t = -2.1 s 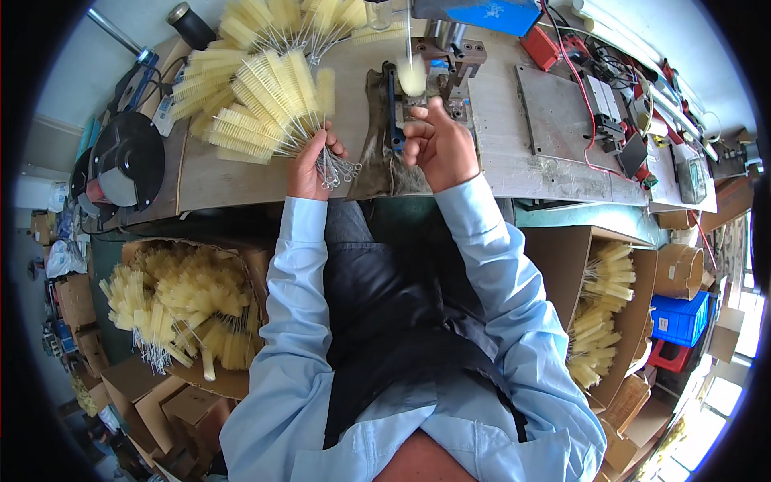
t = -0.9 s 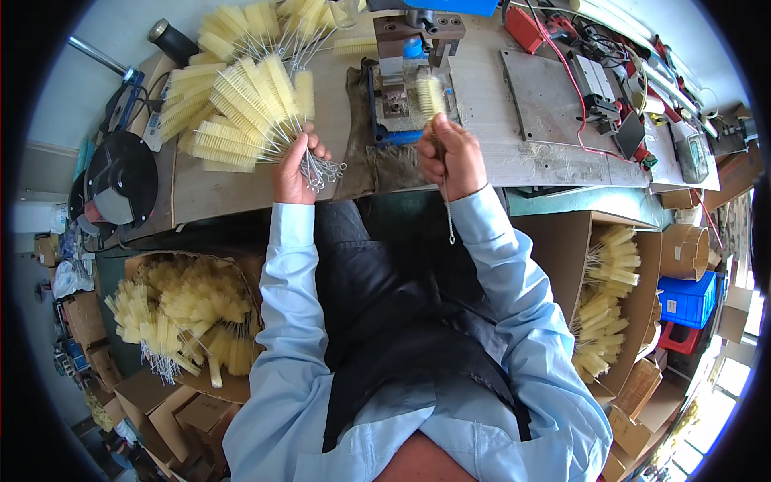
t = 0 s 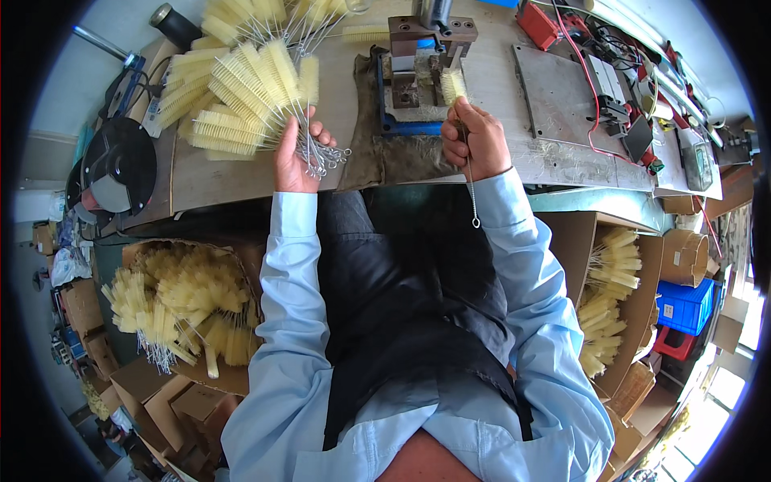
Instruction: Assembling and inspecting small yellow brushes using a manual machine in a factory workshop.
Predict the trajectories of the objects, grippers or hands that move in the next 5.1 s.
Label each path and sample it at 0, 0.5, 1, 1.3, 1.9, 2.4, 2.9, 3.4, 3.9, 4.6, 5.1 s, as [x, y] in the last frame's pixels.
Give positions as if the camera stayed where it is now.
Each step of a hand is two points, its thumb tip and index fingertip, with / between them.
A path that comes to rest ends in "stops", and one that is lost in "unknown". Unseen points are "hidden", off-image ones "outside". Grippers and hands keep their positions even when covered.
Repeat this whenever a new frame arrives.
bunch of yellow wire brushes: [265, 108] [263, 111] [304, 128] [287, 164] [258, 122] [257, 122] [257, 119] stops
yellow wire-handled brush: [460, 122] [498, 106] [505, 55] stops
yellow wire-handled brush: hidden hidden [371, 123] [403, 127] [412, 116] [408, 112] [407, 125] [457, 120] stops
left hand: [299, 122]/[314, 110] [309, 127]/[317, 118] [359, 166]/[362, 151] [358, 188]/[356, 177] [325, 121]/[315, 117] [324, 124]/[320, 120] [324, 123]/[320, 120] [323, 122]/[319, 121] [322, 122]/[318, 120] [320, 120]/[319, 121] [317, 121]/[316, 113]
right hand: [463, 99]/[456, 117] [503, 87]/[490, 102] [392, 106]/[387, 114] [394, 101]/[383, 121] [419, 82]/[396, 107] [431, 60]/[382, 88] [415, 96]/[387, 114] [466, 89]/[447, 105] [467, 91]/[451, 100] [456, 95]/[452, 101] [464, 93]/[457, 105]

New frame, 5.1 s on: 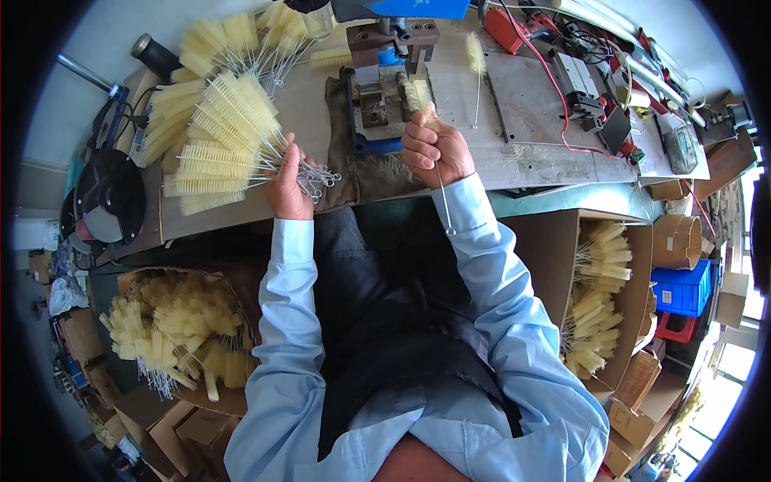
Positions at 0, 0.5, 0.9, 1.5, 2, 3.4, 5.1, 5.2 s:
bunch of yellow wire brushes: [235, 145] [239, 140] [274, 153] [238, 219] [237, 152] [238, 152] [256, 190] [233, 183]
yellow wire-handled brush: [426, 130] [477, 92] [464, 78] stops
yellow wire-handled brush: hidden hidden hidden [368, 161] [372, 86] [422, 139] [425, 70] [425, 70]
left hand: [292, 146]/[292, 138] [294, 149]/[297, 137] [322, 182]/[331, 169] [302, 224]/[298, 214] [302, 155]/[296, 150] [301, 156]/[298, 151] [327, 201]/[327, 198] [305, 186]/[306, 183]
right hand: [432, 107]/[425, 119] [484, 76]/[480, 85] [349, 135]/[349, 134] [388, 132]/[379, 145] [409, 102]/[383, 120] [428, 117]/[416, 132] [365, 127]/[354, 145] [377, 121]/[364, 140]

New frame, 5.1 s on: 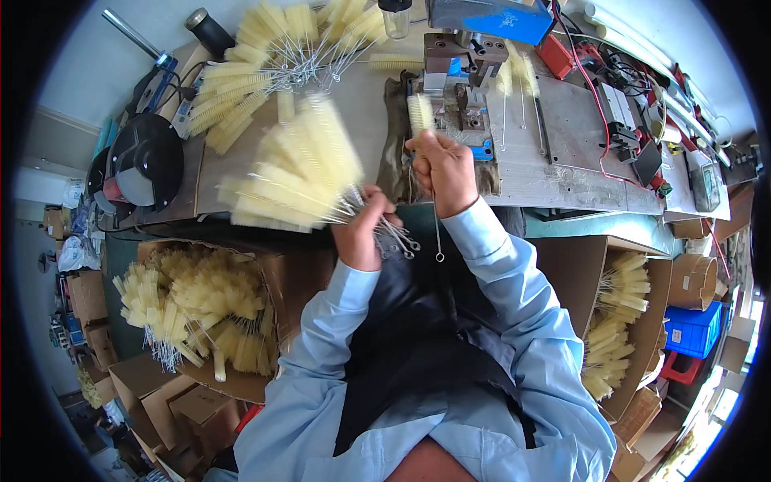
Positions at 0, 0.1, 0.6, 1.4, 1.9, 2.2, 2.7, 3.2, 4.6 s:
bunch of yellow wire brushes: [310, 175] [286, 165] [301, 130] [302, 130] [307, 127] [305, 127] [309, 127] [304, 131] [301, 148]
yellow wire-handled brush: [428, 154] [438, 151] [416, 78] [455, 133] [438, 157] [473, 149] [481, 150] [486, 148] [508, 94]
left hand: [379, 196]/[378, 193] [359, 178]/[359, 176] [365, 145]/[363, 144] [367, 148]/[365, 145] [368, 146]/[366, 147] [368, 147]/[367, 147] [365, 146]/[365, 143] [361, 150]/[359, 137] [368, 175]/[370, 176]
right hand: [425, 131]/[411, 147] [437, 126]/[421, 143] [467, 97]/[416, 121] [457, 115]/[416, 126] [441, 149]/[428, 167] [480, 147]/[466, 160] [489, 144]/[478, 153] [496, 142]/[483, 154] [446, 133]/[434, 146]

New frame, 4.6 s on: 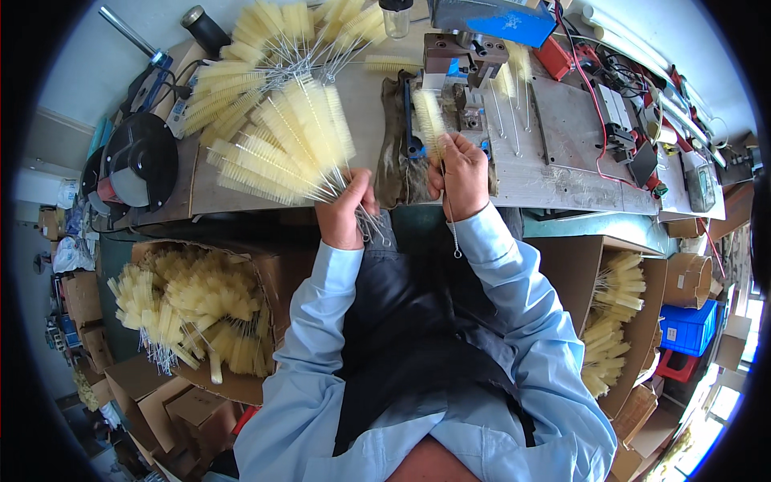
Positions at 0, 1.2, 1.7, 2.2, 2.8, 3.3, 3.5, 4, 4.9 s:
bunch of yellow wire brushes: [298, 148] [312, 123] [313, 121] [325, 118] [356, 115] [321, 122] [322, 121] [322, 119] [313, 131]
yellow wire-handled brush: [438, 157] [429, 114] [382, 142] [388, 153] [423, 169] [476, 152] [478, 152] [487, 145] [516, 108]
left hand: [365, 175]/[367, 177] [373, 149]/[371, 151] [374, 146]/[374, 150] [382, 152]/[377, 146] [406, 163]/[408, 157] [381, 151]/[379, 149] [380, 151]/[379, 150] [380, 150]/[380, 148] [368, 155]/[368, 150]
right hand: [444, 134]/[432, 147] [448, 97]/[415, 114] [399, 138]/[393, 149] [384, 165]/[392, 166] [416, 163]/[411, 176] [477, 142]/[463, 160] [479, 137]/[466, 154] [482, 136]/[477, 150] [519, 108]/[524, 108]

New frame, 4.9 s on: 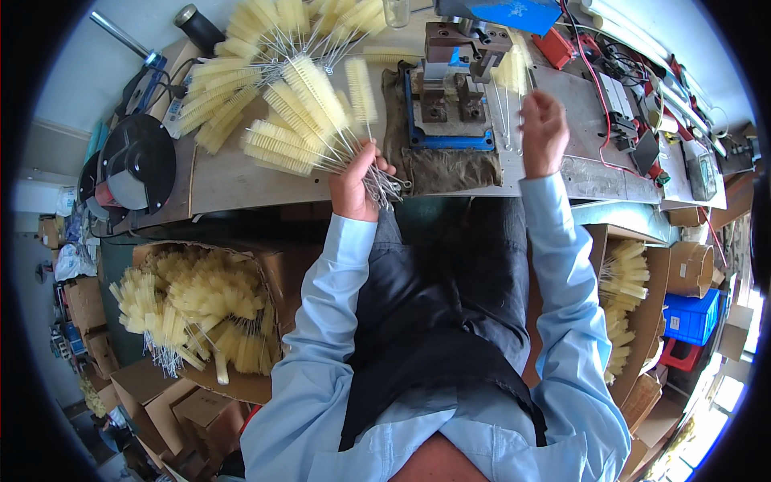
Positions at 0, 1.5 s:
yellow wire-handled brush: [366, 120] [437, 123]
right hand: [522, 97]/[527, 96] [463, 85]/[421, 108]

